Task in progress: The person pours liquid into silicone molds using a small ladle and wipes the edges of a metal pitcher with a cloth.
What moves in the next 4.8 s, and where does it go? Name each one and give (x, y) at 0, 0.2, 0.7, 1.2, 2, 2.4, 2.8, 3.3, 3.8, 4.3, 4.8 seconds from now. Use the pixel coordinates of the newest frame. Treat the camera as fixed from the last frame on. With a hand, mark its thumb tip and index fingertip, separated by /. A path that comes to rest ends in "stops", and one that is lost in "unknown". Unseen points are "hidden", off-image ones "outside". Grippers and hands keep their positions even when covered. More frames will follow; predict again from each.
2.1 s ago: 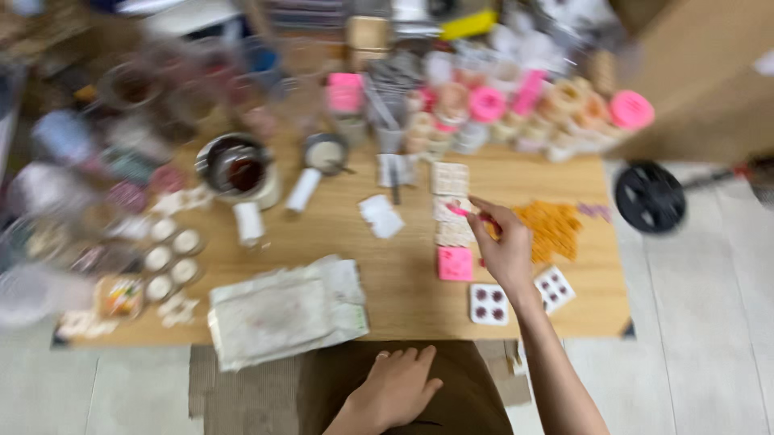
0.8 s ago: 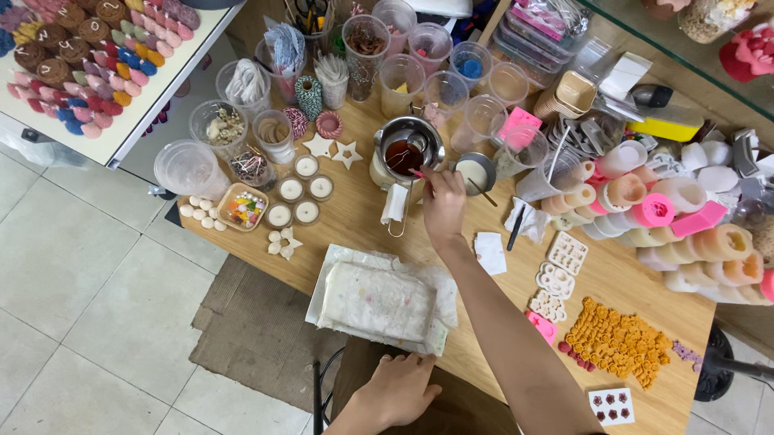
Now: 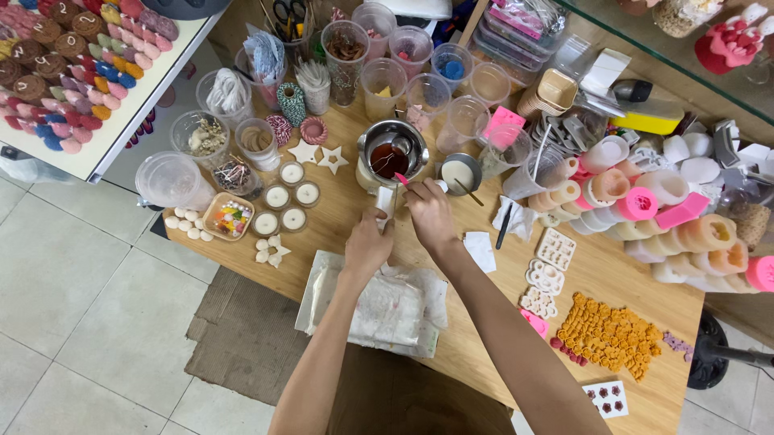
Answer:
small pink spatula: (404, 181) (403, 181) (400, 178) (401, 173) (397, 177) (401, 176) (401, 179) (433, 202) (470, 228) (596, 401) (607, 402)
left hand: (392, 221)/(380, 215) (392, 218)/(380, 211) (396, 221)/(382, 214) (397, 219)/(382, 212) (395, 219)/(385, 211) (391, 223)/(387, 210) (392, 224)/(388, 211) (397, 224)/(387, 211) (396, 230)/(382, 213) (454, 286)/(445, 255) (499, 337)/(500, 310)
right hand: (412, 206)/(406, 196) (417, 208)/(409, 200) (412, 204)/(406, 187) (409, 179)/(413, 178) (409, 200)/(401, 174) (413, 202)/(411, 190) (415, 204)/(415, 193) (431, 210)/(423, 190) (481, 242)/(468, 236) (602, 409)/(597, 407) (608, 410)/(609, 407)

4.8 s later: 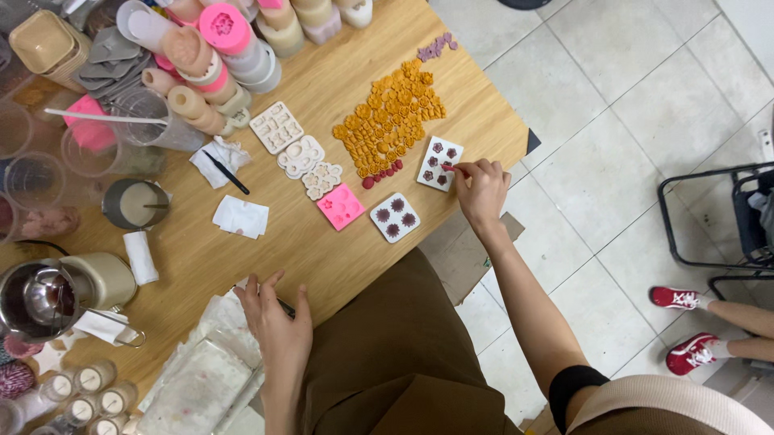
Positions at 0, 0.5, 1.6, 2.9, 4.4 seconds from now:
left hand: (303, 290)/(280, 272) (316, 280)/(296, 264) (321, 281)/(302, 265) (321, 284)/(303, 269) (323, 287)/(307, 271)

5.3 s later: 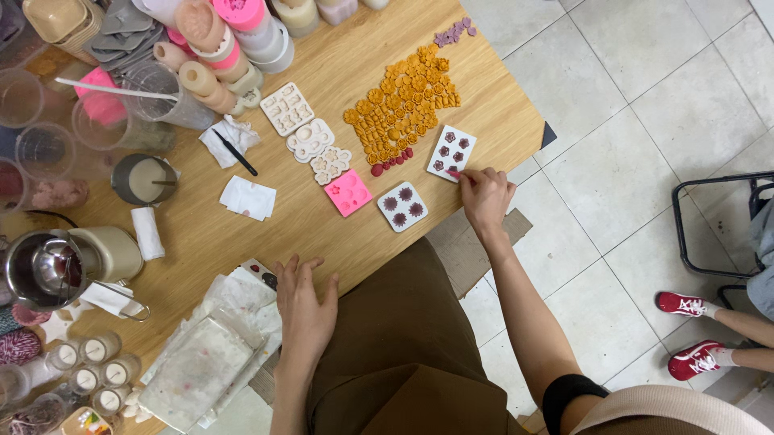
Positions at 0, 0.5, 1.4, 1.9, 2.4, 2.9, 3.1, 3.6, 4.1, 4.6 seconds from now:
small pink spatula: (456, 174) (440, 176) (83, 249) (57, 298) outside (15, 272) (35, 264) (54, 261) (71, 277) (59, 294)
metal melting pitcher with wrapped handle: (48, 269) (48, 269) (48, 269) (34, 295) (35, 300) (32, 298) (27, 300) (34, 299) stops
left hand: (334, 276)/(318, 260) (340, 278)/(323, 260) (142, 304)/(135, 300) (136, 301)/(139, 280) (126, 300)/(136, 279) (118, 293)/(133, 275) stops
right hand: (464, 178)/(465, 175) (448, 182)/(442, 184) (92, 244)/(74, 237) (79, 290)/(57, 294) outside (9, 263)/(2, 265) (24, 257)/(27, 252) (36, 256)/(38, 242) (47, 274)/(49, 258) (42, 292)/(41, 281)

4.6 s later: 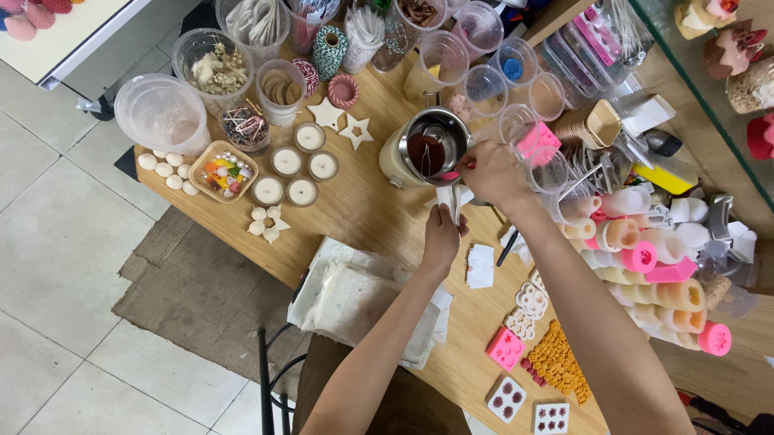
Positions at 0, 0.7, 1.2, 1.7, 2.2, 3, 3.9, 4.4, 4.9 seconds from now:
small pink spatula: (452, 175) (458, 152) (457, 165) (468, 173) (483, 156) (475, 162) (473, 172) (455, 193) (446, 196)
metal melting pitcher with wrapped handle: (435, 146) (437, 145) (441, 147) (443, 151) (441, 151) (436, 160) stops
left hand: (443, 205)/(458, 215) (444, 205)/(460, 214) (445, 206)/(461, 215) (445, 210)/(460, 222) (440, 208)/(455, 219) (438, 215)/(453, 227) stops
right hand: (460, 168)/(463, 162) (464, 150)/(465, 146) (464, 166)/(463, 159) (482, 172)/(477, 163) (492, 159)/(491, 151) (484, 163)/(479, 157) (481, 178)/(478, 169) (467, 197)/(463, 189) (455, 195)/(453, 188)

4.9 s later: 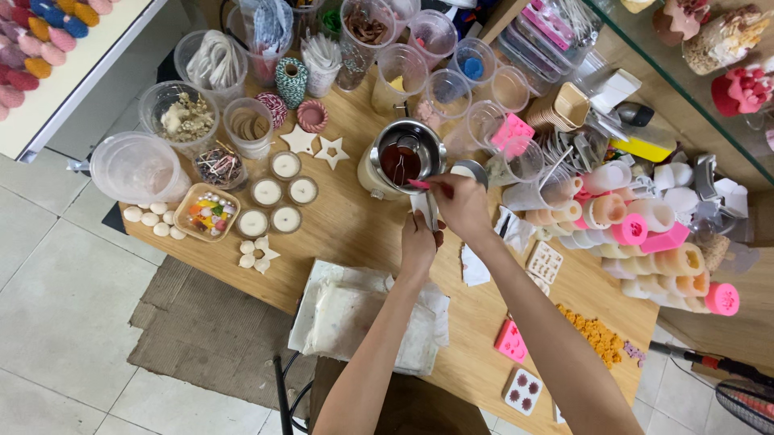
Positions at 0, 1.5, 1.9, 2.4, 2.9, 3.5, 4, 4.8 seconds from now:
small pink spatula: (427, 186) (448, 160) (443, 165) (462, 169) (505, 226) (481, 295) (476, 282) (445, 263)
metal melting pitcher with wrapped handle: (409, 157) (412, 153) (409, 150) (412, 152) (417, 157) (462, 146) stops
left hand: (417, 209)/(433, 219) (421, 207)/(437, 213) (418, 204)/(434, 211) (418, 204)/(434, 212) (425, 210)/(417, 209) (426, 220)/(395, 218) (460, 300)/(445, 269) (477, 313)/(478, 286)
right hand: (435, 184)/(433, 177) (460, 165)/(457, 157) (448, 164)/(461, 165) (470, 167)/(479, 174) (514, 235)/(503, 241) (491, 298)/(489, 297) (493, 276)/(501, 261) (456, 225)/(455, 227)

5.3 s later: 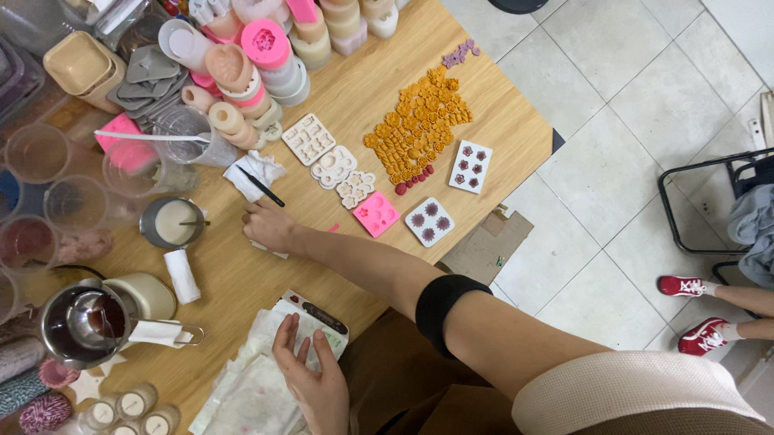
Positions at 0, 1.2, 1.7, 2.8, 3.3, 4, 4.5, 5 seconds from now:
small pink spatula: (333, 228) (299, 261) (303, 242) (278, 242) stops
cream rectangular silicone mold: (308, 139) (308, 139) (308, 139) (308, 139) (308, 139) (287, 128) (276, 128) outside
left hand: (318, 333)/(290, 319) (348, 332)/(322, 316) (355, 328)/(330, 311) (359, 312)/(333, 294) (215, 353)/(178, 348) (141, 415)/(104, 424) outside outside
right hand: (267, 244)/(260, 234) (313, 257)/(315, 248) (319, 257)/(315, 248) (456, 203)/(459, 134) (439, 172)/(464, 118) (291, 139)/(312, 105) (271, 139)/(297, 94) (248, 419)/(169, 416)

